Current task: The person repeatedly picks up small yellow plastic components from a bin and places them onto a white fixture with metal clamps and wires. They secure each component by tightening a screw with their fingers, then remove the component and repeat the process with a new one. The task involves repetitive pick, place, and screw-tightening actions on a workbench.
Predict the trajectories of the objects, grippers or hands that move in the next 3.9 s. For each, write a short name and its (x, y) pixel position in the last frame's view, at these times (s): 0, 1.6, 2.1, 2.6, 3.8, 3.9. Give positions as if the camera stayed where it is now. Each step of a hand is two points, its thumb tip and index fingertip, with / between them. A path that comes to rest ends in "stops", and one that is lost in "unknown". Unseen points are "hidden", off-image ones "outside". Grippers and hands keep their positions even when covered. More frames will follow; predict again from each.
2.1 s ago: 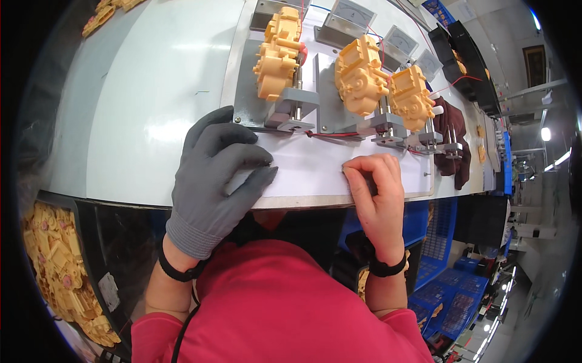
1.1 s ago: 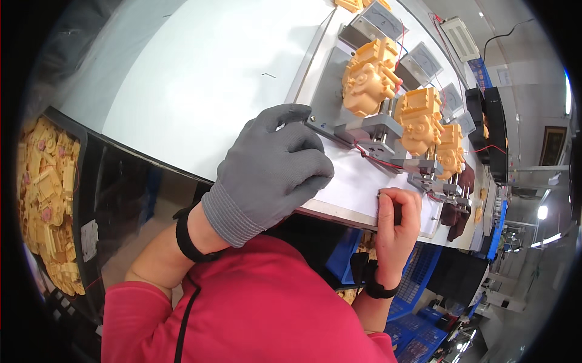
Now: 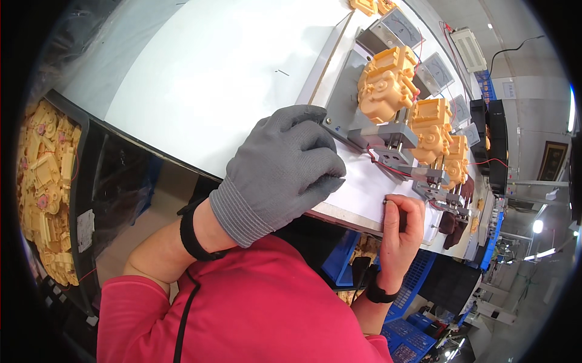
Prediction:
left hand: (332, 179)/(330, 171) (323, 174)/(324, 165) (323, 174)/(323, 165) (323, 174)/(324, 165) (319, 171)/(322, 163) (320, 170)/(322, 162)

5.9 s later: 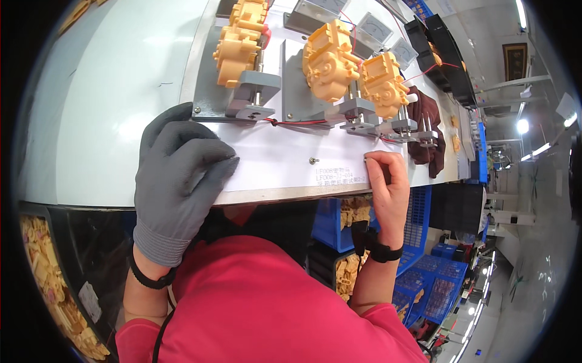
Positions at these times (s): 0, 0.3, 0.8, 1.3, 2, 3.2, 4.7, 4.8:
gray sliding clamp with pins: (255, 112) (255, 112) (255, 112) (255, 112) (255, 112) (239, 108) (235, 132) (231, 135)
left hand: (223, 164)/(220, 155) (232, 161)/(226, 149) (202, 157)/(200, 150) (215, 165)/(212, 154) (226, 167)/(225, 157) (188, 92)/(182, 42) unknown
right hand: (369, 163)/(370, 159) (374, 166)/(374, 162) (383, 164)/(383, 151) (383, 166)/(383, 156) (388, 167)/(387, 157) (236, 166)/(253, 95) (224, 169)/(235, 131) (225, 172)/(235, 131)

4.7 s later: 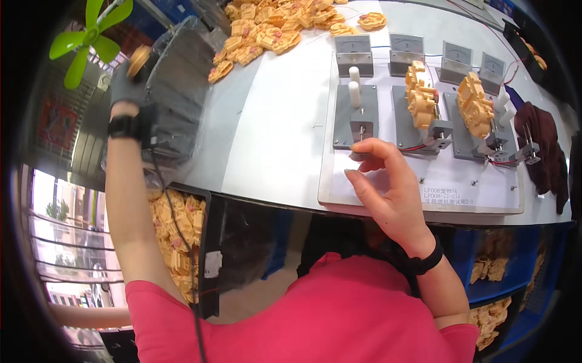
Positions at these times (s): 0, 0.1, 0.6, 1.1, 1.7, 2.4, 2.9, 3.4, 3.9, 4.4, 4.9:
yellow plastic gearbox: (139, 63) (110, 108) hidden hidden hidden hidden hidden hidden hidden hidden hidden
gray sliding clamp with pins: (361, 155) (358, 157) (375, 137) stops
left hand: (141, 70)/(136, 57) (118, 98)/(114, 89) (290, 126)/(282, 87) (345, 175)/(331, 134) (348, 175)/(333, 137) unknown
right hand: (351, 177)/(357, 152) (351, 178)/(356, 152) (393, 190)/(400, 161) (426, 183)/(429, 178) (429, 189)/(431, 178) (431, 189)/(433, 181) (450, 183)/(462, 163) (444, 186)/(446, 174) (434, 189)/(437, 181) stops

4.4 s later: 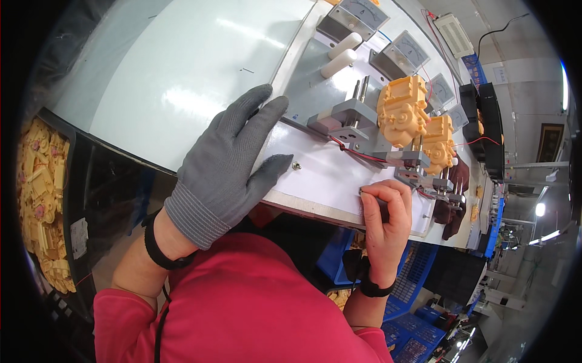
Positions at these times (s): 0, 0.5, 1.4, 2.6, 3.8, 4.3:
yellow plastic gearbox: (402, 111) (402, 111) (402, 111) (402, 111) (380, 234) (362, 280)
gray sliding clamp with pins: (412, 174) (412, 174) (412, 174) (401, 170) hidden (428, 198)
left hand: (276, 159)/(276, 100) (278, 158)/(280, 98) (273, 157)/(276, 100) (421, 90)/(415, 45) (376, 260)/(434, 235) (356, 276)/(401, 231)

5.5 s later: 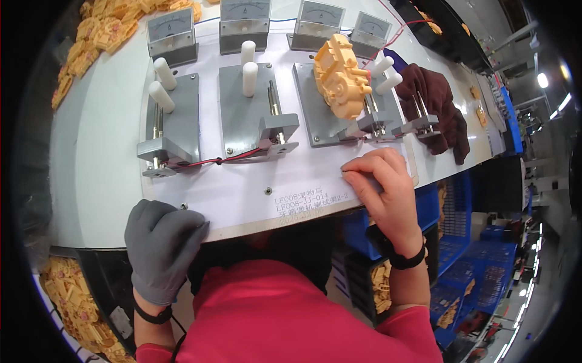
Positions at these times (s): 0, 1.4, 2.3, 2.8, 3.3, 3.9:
yellow plastic gearbox: (342, 76) (342, 76) (342, 76) (340, 85) (395, 59) hidden
gray sliding clamp with pins: (380, 137) (380, 137) (380, 137) (373, 137) (372, 146) (378, 143)
left hand: (198, 227)/(193, 222) (201, 230)/(195, 224) (190, 250)/(192, 230) (298, 87)/(347, 64) (346, 40)/(355, 30) unknown
right hand: (349, 176)/(353, 170) (345, 182)/(350, 170) (364, 158)/(388, 125) (347, 152)/(369, 120) (350, 156)/(368, 140) (364, 156)/(381, 137)

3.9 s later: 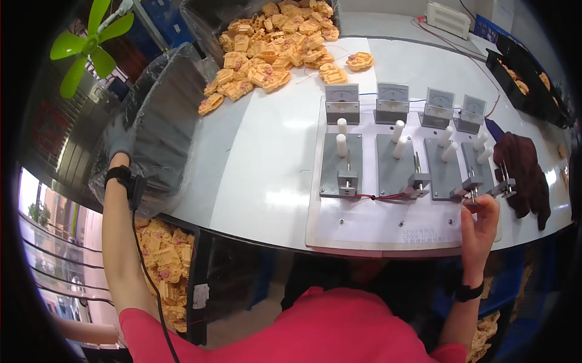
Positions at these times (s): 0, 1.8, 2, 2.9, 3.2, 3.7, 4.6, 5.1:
yellow plastic gearbox: hidden (264, 155) (268, 152) (299, 132) (316, 120) (338, 144) stops
yellow plastic gearbox: (276, 81) (276, 81) (276, 81) (276, 81) (276, 81) (276, 81) (271, 80) (255, 122)
gray sliding clamp with pins: (347, 191) (353, 190) (353, 191) (345, 208) (345, 208) (344, 206) (345, 192) (345, 192)
left hand: (131, 126)/(123, 113) (236, 151)/(265, 154) (242, 153)/(273, 152) (295, 152)/(294, 127) (308, 139)/(312, 111) (324, 180)/(360, 139) (282, 96)/(271, 78) (251, 113)/(252, 114)
right hand: (463, 213)/(476, 198) (356, 201)/(366, 166) (354, 206)/(362, 175) (339, 221)/(345, 200) (337, 222)/(344, 200) (337, 224)/(343, 202) (356, 233)/(369, 201) (365, 229)/(376, 195)

